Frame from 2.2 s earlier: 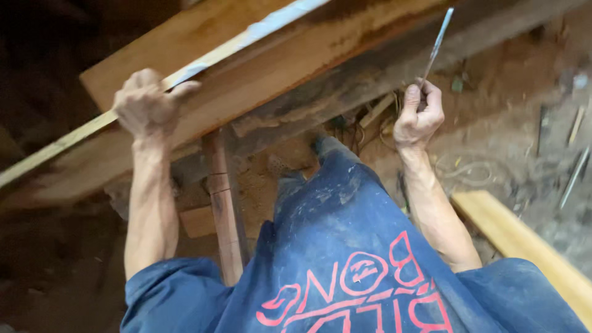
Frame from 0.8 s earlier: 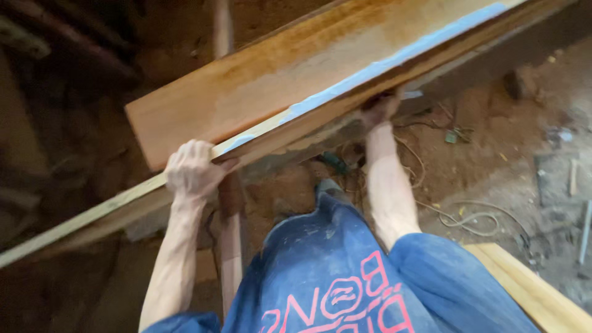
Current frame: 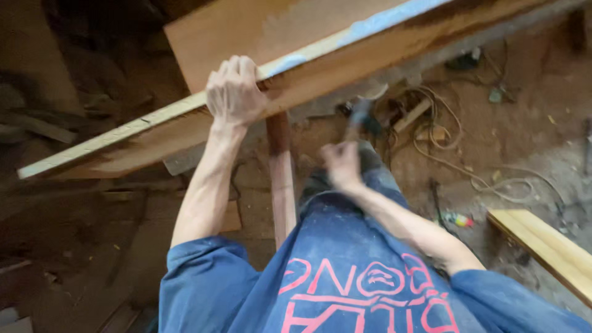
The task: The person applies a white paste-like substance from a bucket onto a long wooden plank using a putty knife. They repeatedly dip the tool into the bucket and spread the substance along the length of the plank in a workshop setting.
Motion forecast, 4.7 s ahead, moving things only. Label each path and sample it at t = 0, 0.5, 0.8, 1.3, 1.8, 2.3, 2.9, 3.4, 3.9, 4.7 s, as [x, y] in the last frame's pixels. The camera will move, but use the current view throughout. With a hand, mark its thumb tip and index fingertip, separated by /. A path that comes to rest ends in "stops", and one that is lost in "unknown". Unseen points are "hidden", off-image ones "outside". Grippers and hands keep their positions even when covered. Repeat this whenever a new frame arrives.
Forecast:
long wooden plank with paste-coated edge: [361, 54] [390, 45] [388, 45] [368, 50] [374, 45] [348, 58] [350, 52] [342, 70] [347, 58] [337, 58]
narrow putty knife: [355, 125] [293, 164] [300, 164] [290, 164] [299, 189] [306, 184] [329, 179] [364, 170] [379, 183] [383, 180]
reddish wooden beam: [278, 130] [262, 151] [276, 157] [275, 150] [259, 135] [252, 131] [262, 131] [253, 134] stops
left hand: [274, 75]/[251, 74] [249, 88]/[244, 67] [233, 101]/[225, 77] [209, 83]/[205, 84] [216, 93]/[206, 90] [217, 116]/[191, 96] [225, 111]/[196, 87] [238, 100]/[219, 91] [226, 95]/[217, 82] [240, 117]/[219, 78]
right hand: [327, 150]/[337, 152] [263, 207]/[289, 191] [275, 199]/[297, 186] [283, 215]/[307, 191] [290, 213]/[308, 199] [301, 215]/[316, 200] [315, 215]/[335, 199] [340, 189]/[351, 188] [352, 198]/[363, 199] [356, 196]/[365, 197]

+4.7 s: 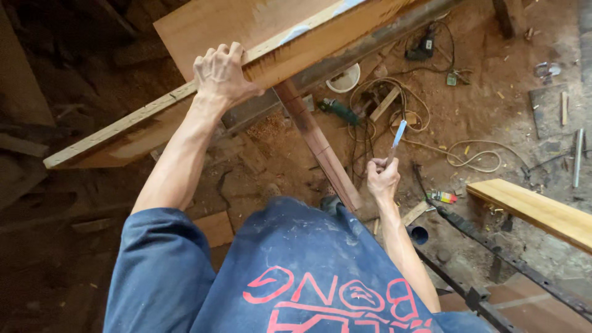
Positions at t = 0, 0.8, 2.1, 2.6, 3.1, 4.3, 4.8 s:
long wooden plank with paste-coated edge: [342, 28] [328, 17] [353, 41] [359, 43] stops
narrow putty knife: [396, 142] [398, 156] [457, 135] [425, 123] hidden outside hidden
white plastic bucket: [343, 79] [343, 79] [343, 79] hidden hidden [382, 7] outside
left hand: [258, 95]/[236, 58] [254, 63]/[230, 37] [273, 61]/[253, 46] [424, 157]/[412, 138] [405, 164]/[388, 158] [334, 110]/[325, 106] [317, 108]/[309, 103]
right hand: [372, 162]/[380, 162] [377, 173]/[385, 175] [432, 155]/[441, 158] [404, 140]/[406, 142] [379, 110]/[382, 108] outside outside

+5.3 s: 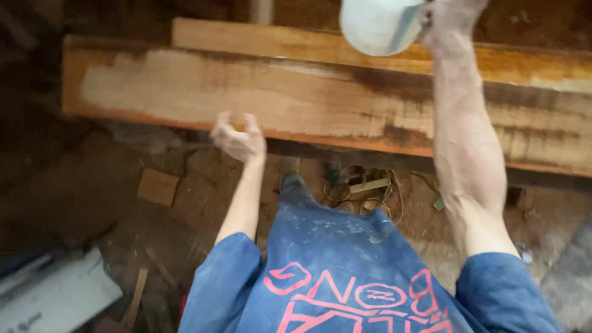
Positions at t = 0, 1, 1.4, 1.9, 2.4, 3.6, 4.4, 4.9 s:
long wooden plank with paste-coated edge: [370, 106] [370, 106] [370, 106] [370, 106] [370, 106] [413, 126] [415, 107] [425, 126]
narrow putty knife: hidden hidden [335, 60] [309, 111] [332, 133] [335, 156] [370, 42] hidden
white plastic bucket: [381, 20] [335, 27] stops
left hand: [245, 118]/[229, 122] [213, 145]/[220, 154] [202, 157]/[213, 161] [204, 134]/[211, 143] [198, 111]/[198, 116] [234, 101]/[203, 78] [234, 103]/[208, 90] [208, 97]/[201, 104]
right hand: outside [318, 4]/[319, 13] [319, 86]/[322, 97] [291, 135]/[296, 142] [296, 141]/[300, 151] [306, 148]/[310, 157] [366, 78]/[372, 61] [342, 7]/[340, 8]

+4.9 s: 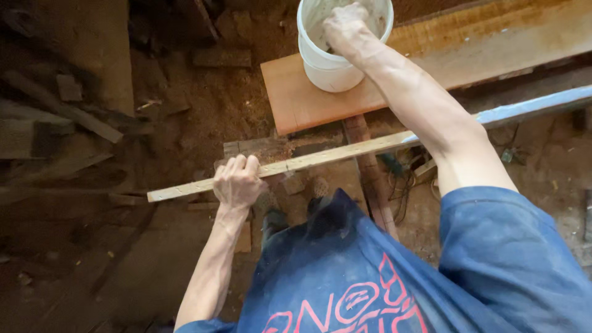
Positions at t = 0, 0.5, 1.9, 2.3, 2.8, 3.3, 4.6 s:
long wooden plank with paste-coated edge: [472, 123] outside [448, 252] [470, 232] [368, 247] [288, 233] [478, 245]
narrow putty knife: hidden hidden [382, 134] [383, 135] [400, 129] [320, 156] [366, 142]
left hand: [255, 160]/[252, 168] [291, 162]/[259, 159] [288, 158]/[258, 152] [289, 154]/[259, 149] [290, 159]/[261, 153] [292, 158]/[259, 156] [296, 152]/[273, 153]
right hand: [340, 33]/[337, 34] [448, 54]/[437, 56] [420, 162]/[413, 148] [413, 161]/[408, 147] [401, 166]/[400, 149] [340, 185]/[336, 168] [380, 178]/[378, 161]

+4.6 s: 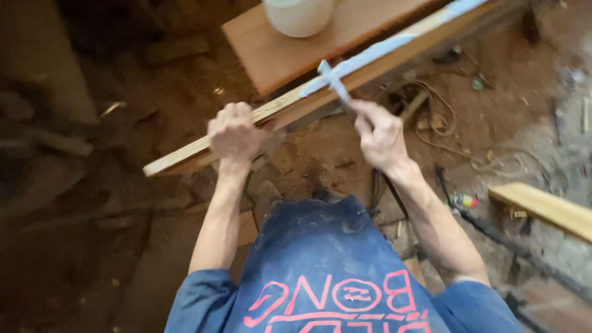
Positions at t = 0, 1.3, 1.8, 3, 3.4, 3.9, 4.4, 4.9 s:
long wooden plank with paste-coated edge: [426, 37] [402, 44] [405, 46] [382, 60] [414, 42] [428, 33] [424, 44] [418, 42]
narrow putty knife: [337, 86] [337, 116] [314, 106] [281, 117] [312, 94] [380, 61] [383, 62] [375, 61]
left hand: [270, 113]/[245, 118] [250, 132]/[231, 112] [252, 131]/[232, 114] [248, 131]/[232, 114] [262, 126]/[244, 112] [272, 120]/[250, 115] [270, 123]/[249, 114] [273, 118]/[250, 114]
right hand: [358, 120]/[353, 103] [340, 153]/[343, 139] [323, 141]/[328, 127] [308, 146]/[304, 129] [341, 122]/[337, 111] [398, 86]/[397, 70] [408, 76]/[405, 62] [382, 101]/[379, 87]

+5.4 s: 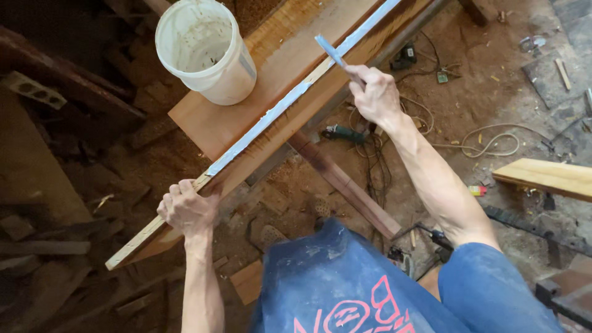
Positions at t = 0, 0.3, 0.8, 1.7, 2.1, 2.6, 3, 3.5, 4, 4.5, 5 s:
long wooden plank with paste-coated edge: [335, 74] [332, 80] [338, 93] [330, 91] [316, 102] [317, 93] [317, 104] [306, 106] [311, 108] [340, 87] [343, 86]
narrow putty knife: [334, 56] [355, 60] [381, 63] [301, 119] [288, 114] [276, 139] [279, 141] [243, 163] [267, 135] [270, 156] [317, 114]
left hand: [220, 180]/[194, 186] [221, 180]/[193, 189] [225, 184]/[196, 192] [225, 184]/[198, 195] [215, 187]/[193, 197] [212, 192]/[191, 198] [216, 190]/[194, 199] [220, 193]/[196, 197] [221, 192]/[197, 199] [225, 184]/[205, 194] [227, 188]/[203, 195]
right hand: [357, 83]/[353, 68] [376, 92]/[372, 78] [398, 94]/[396, 80] [314, 155]/[307, 137] [293, 154]/[291, 134] [285, 178]/[284, 171] [294, 182]/[293, 172] [266, 200]/[257, 182] [287, 175]/[286, 157] [302, 176]/[294, 160] [328, 160]/[323, 143]

